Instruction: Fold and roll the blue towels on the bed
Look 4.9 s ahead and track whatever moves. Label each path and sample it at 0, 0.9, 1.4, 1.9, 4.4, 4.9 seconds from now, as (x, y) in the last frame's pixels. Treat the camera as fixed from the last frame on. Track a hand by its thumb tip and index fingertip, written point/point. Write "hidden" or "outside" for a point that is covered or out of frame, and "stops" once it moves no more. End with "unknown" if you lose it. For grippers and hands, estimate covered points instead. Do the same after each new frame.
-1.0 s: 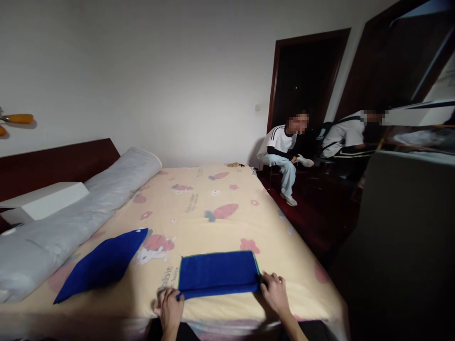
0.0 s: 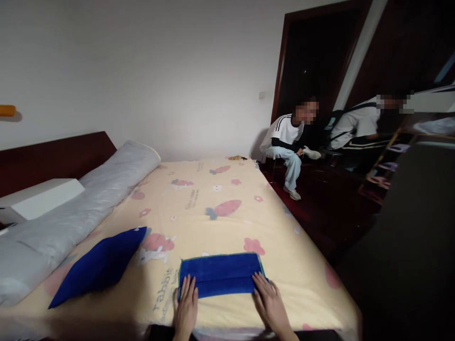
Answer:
left hand: (193, 292)/(194, 278) (218, 279)/(223, 265) (192, 288)/(196, 274) (193, 296)/(201, 281) (184, 281)/(189, 268) (218, 286)/(220, 268)
right hand: (254, 291)/(250, 276) (232, 281)/(227, 270) (249, 284)/(244, 276) (262, 288)/(254, 278) (252, 270)/(249, 260) (230, 284)/(222, 266)

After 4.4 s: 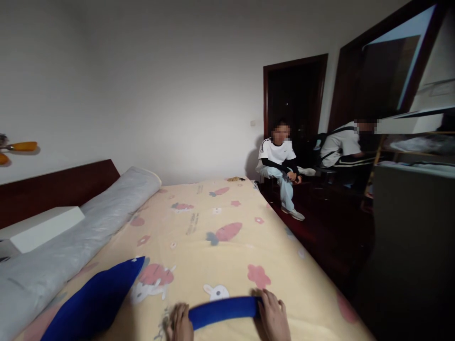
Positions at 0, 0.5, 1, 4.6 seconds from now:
blue towel with green trim: (223, 310) (222, 309) (223, 308) (303, 288)
left hand: (183, 322)/(190, 305) (222, 328)/(224, 304) (192, 331)/(194, 304) (225, 327)/(228, 324)
right hand: (259, 303)/(254, 292) (235, 324)/(225, 300) (258, 314)/(251, 294) outside/(331, 335)

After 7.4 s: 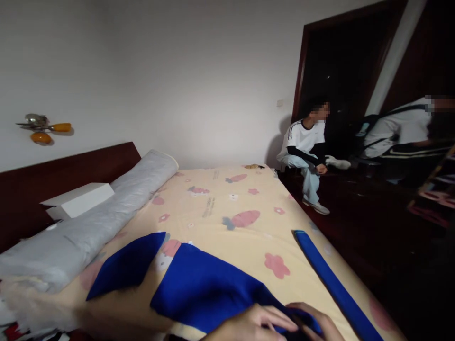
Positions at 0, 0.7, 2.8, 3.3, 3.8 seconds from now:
blue towel with white tag: (217, 292) (248, 293) (239, 308) (234, 286) (231, 282)
left hand: outside/(294, 322) (221, 326)/(221, 294) (158, 256)/(156, 256) (172, 242)/(170, 242) unknown
right hand: (294, 316)/(287, 309) (326, 285)/(322, 286) (325, 273)/(321, 276) unknown

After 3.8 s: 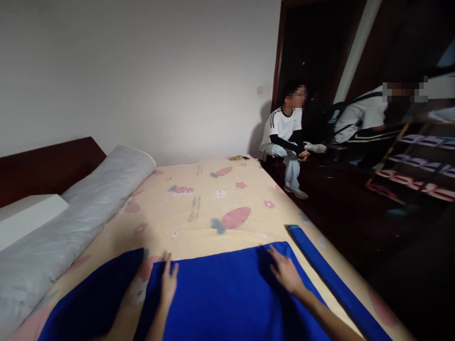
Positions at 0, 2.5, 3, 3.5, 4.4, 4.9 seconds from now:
right hand: (272, 264)/(266, 249) (300, 319)/(292, 302) (238, 318)/(230, 295) (238, 320)/(230, 296) (249, 311)/(250, 288) (247, 315)/(247, 291)

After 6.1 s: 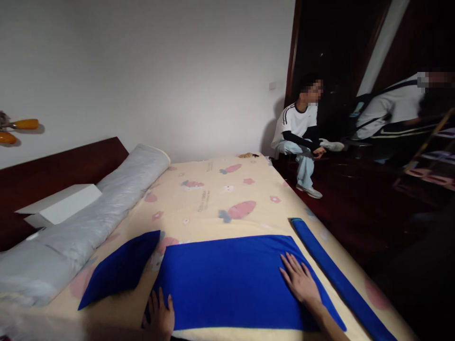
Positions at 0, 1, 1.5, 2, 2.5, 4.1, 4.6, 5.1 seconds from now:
left hand: (167, 296)/(160, 289) (188, 256)/(188, 247) (175, 254)/(173, 245) (217, 253)/(218, 241) (175, 254)/(169, 247) unknown
right hand: (280, 271)/(281, 256) (273, 246)/(274, 235) (282, 244)/(286, 233) (243, 252)/(241, 240) (281, 247)/(288, 237) (289, 300)/(288, 281) unknown

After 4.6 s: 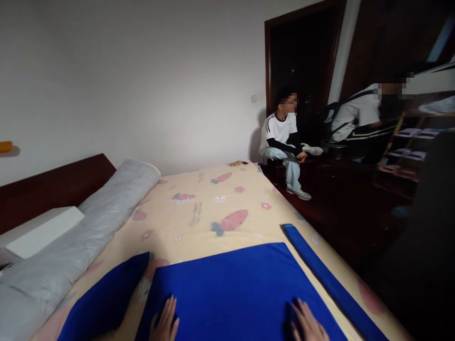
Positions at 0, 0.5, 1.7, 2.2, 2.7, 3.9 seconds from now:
blue towel with white tag: (227, 296) (227, 296) (229, 297) (215, 314) outside (232, 292)
left hand: (180, 315)/(185, 294) (228, 269)/(228, 258) (218, 254)/(219, 253) (181, 231)/(182, 236) (147, 279)/(150, 262) (181, 244)/(180, 246)

